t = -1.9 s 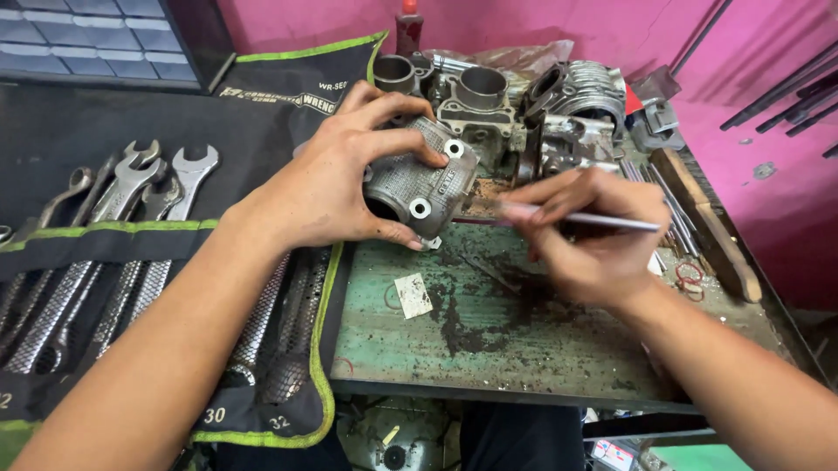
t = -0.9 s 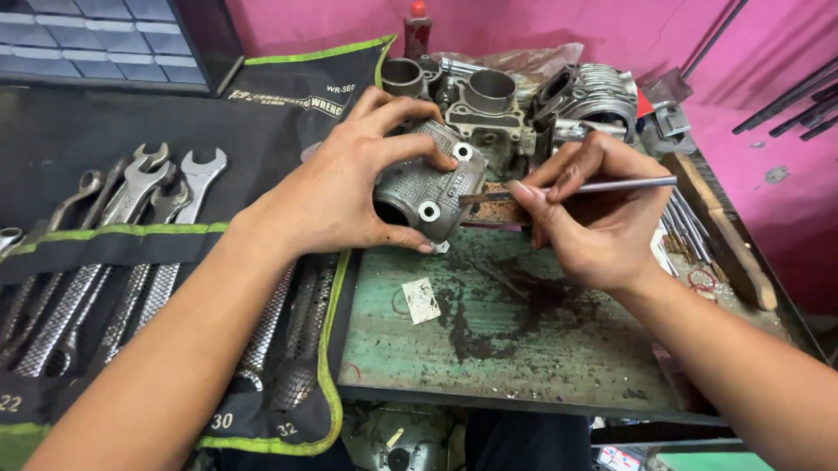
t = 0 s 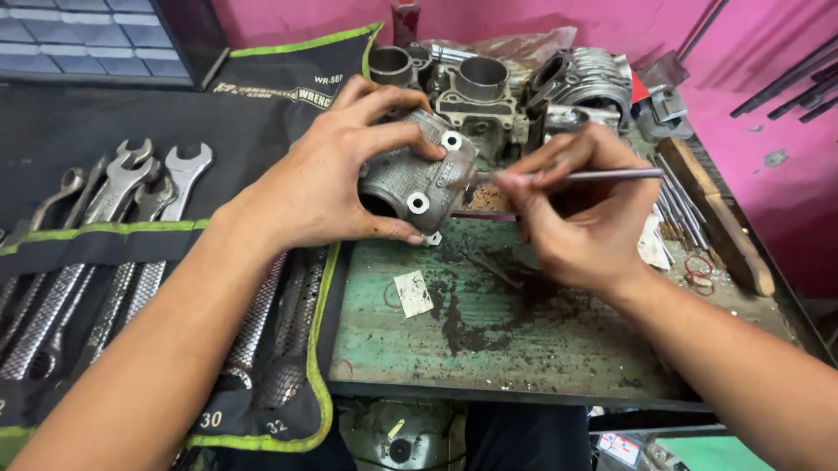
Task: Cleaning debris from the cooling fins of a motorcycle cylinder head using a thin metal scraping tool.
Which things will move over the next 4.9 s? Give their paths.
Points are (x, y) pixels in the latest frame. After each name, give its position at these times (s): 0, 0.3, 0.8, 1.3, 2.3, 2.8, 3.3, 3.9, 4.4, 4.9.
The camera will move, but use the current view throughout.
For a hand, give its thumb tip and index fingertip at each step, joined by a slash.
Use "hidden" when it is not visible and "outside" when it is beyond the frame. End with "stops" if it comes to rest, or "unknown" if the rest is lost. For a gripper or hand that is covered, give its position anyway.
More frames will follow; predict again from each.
thin metal scraping tool: (560, 175) (554, 212) (547, 177) (541, 203) (598, 175) (568, 203) (545, 196) (578, 160) (577, 158) (570, 176)
right hand: (502, 177)/(535, 186) (505, 213)/(537, 230) (498, 182)/(531, 187) (492, 211)/(515, 215) (540, 163)/(571, 183) (511, 202)/(536, 222) (499, 202)/(526, 214) (535, 148)/(560, 170) (531, 147)/(569, 173) (519, 182)/(540, 195)

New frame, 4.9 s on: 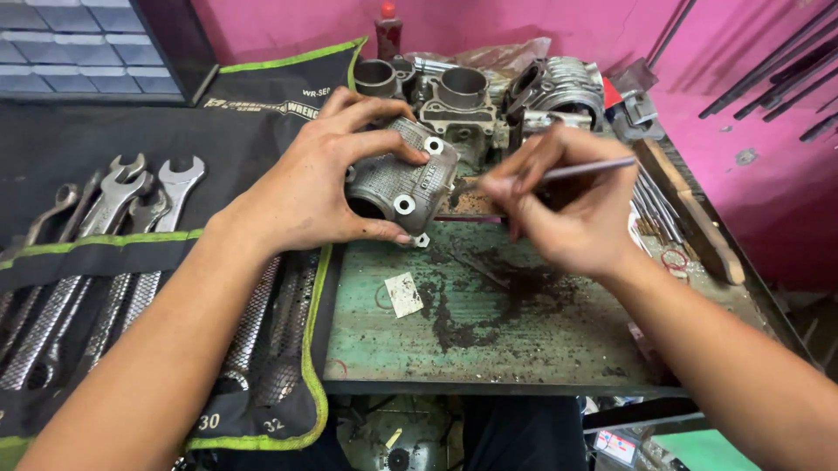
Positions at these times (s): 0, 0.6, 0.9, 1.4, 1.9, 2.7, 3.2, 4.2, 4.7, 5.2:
thin metal scraping tool: (545, 175) (526, 180) (526, 183) (522, 188) (559, 177) (526, 183) (546, 186) (518, 244) (519, 251) (507, 241)
right hand: (499, 182)/(518, 193) (488, 180)/(505, 197) (481, 190)/(513, 201) (481, 192)/(499, 205) (514, 162)/(534, 182) (486, 187)/(506, 196) (503, 184)/(511, 190) (475, 225)/(488, 254) (477, 237)/(496, 256) (453, 232)/(486, 255)

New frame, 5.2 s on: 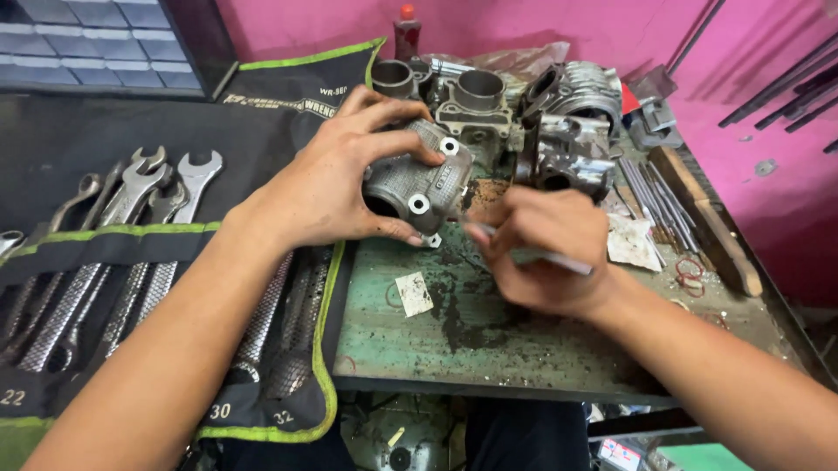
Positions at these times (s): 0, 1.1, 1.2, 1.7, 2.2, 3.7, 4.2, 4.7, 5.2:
thin metal scraping tool: (521, 243) (512, 280) (524, 260) (514, 252) (532, 275) (497, 291) (534, 266) (511, 280) (531, 254)
right hand: (466, 233)/(499, 257) (467, 253)/(492, 274) (481, 219)/(509, 254) (475, 226)/(506, 257) (483, 241)/(526, 268) (474, 293)/(495, 288) (484, 230)/(516, 265) (466, 245)/(504, 279) (479, 214)/(511, 249)

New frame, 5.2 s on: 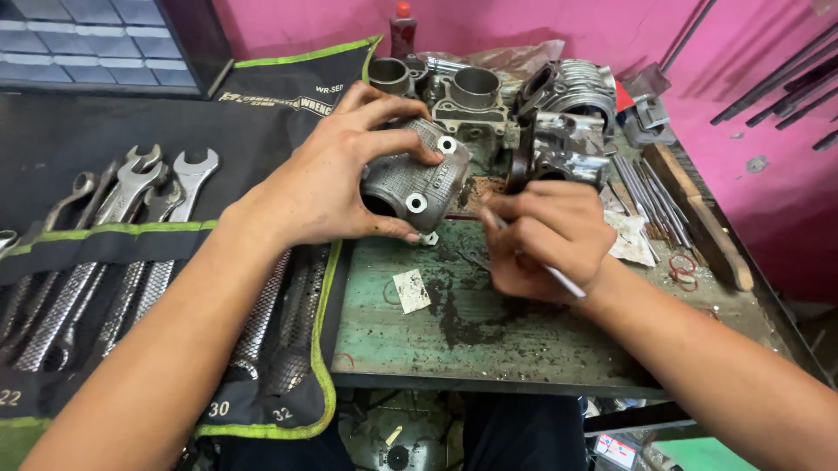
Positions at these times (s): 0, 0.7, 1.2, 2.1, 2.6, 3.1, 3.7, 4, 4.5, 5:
thin metal scraping tool: (528, 247) (522, 246) (556, 159) (587, 158) (581, 157) (559, 168) (590, 152) (587, 160) (582, 152) (556, 163)
left hand: (418, 248)/(436, 165) (416, 250)/(437, 164) (418, 253)/(440, 154) (436, 248)/(457, 152) (434, 254)/(453, 151) (438, 248)/(451, 160) stops
right hand: (477, 208)/(508, 243) (469, 231)/(497, 256) (505, 152)/(531, 168) (525, 152)/(564, 181) (521, 171)/(550, 187) (516, 189)/(536, 196) (535, 161)/(562, 177) (546, 156)/(540, 170) (530, 159)/(569, 179) (506, 176)/(536, 193)

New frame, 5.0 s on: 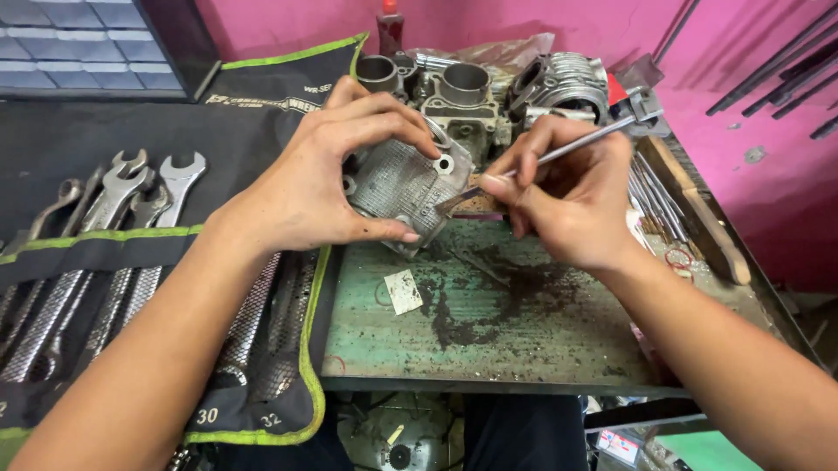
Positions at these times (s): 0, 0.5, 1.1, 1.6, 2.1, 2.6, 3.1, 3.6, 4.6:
thin metal scraping tool: (540, 161) (539, 156) (542, 160) (546, 172) (529, 209) (532, 202) (544, 204) (549, 203) (543, 163)
left hand: (424, 251)/(432, 159) (422, 252)/(434, 161) (423, 252)/(431, 154) (414, 262)/(426, 148) (411, 262)/(427, 148) (414, 261)/(441, 142) (411, 260)/(439, 141) (415, 261)/(433, 142) (419, 263)/(443, 117)
right hand: (489, 175)/(520, 192) (479, 163)/(512, 178) (477, 157)/(522, 178) (474, 166)/(519, 194) (473, 209)/(513, 231) (480, 205)/(510, 214) (491, 197)/(514, 214) (498, 179)/(528, 214) (491, 160)/(504, 173)

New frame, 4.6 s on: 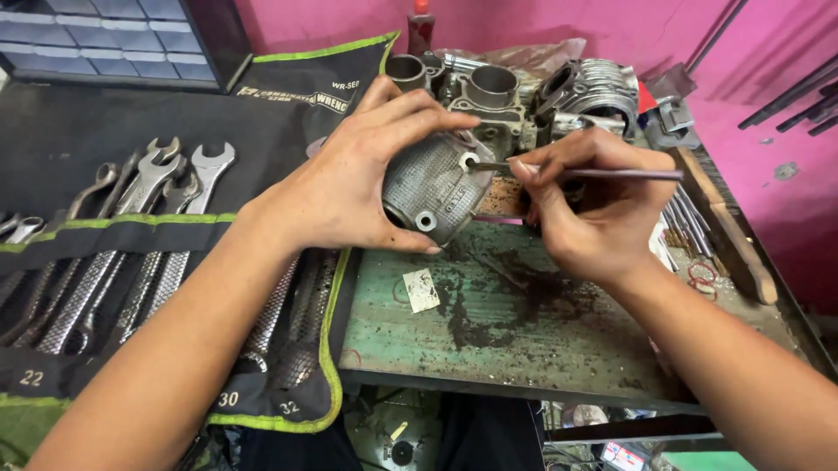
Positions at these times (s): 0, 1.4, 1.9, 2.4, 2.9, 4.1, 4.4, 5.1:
thin metal scraping tool: (576, 171) (545, 190) (538, 84) (541, 73) (525, 137) (513, 161) (517, 164) (515, 180)
left hand: (444, 264)/(478, 121) (444, 264)/(475, 120) (447, 263)/(473, 117) (442, 260)/(466, 167) (444, 257)/(467, 166) (443, 258)/(454, 141) (443, 254)/(454, 141) (421, 275)/(467, 140)
right hand: (522, 166)/(536, 179) (560, 191)/(542, 223) (498, 118)/(514, 114) (492, 107)/(520, 104) (522, 153)/(494, 160) (530, 166)/(480, 171) (538, 170)/(487, 170) (520, 173)/(495, 183)

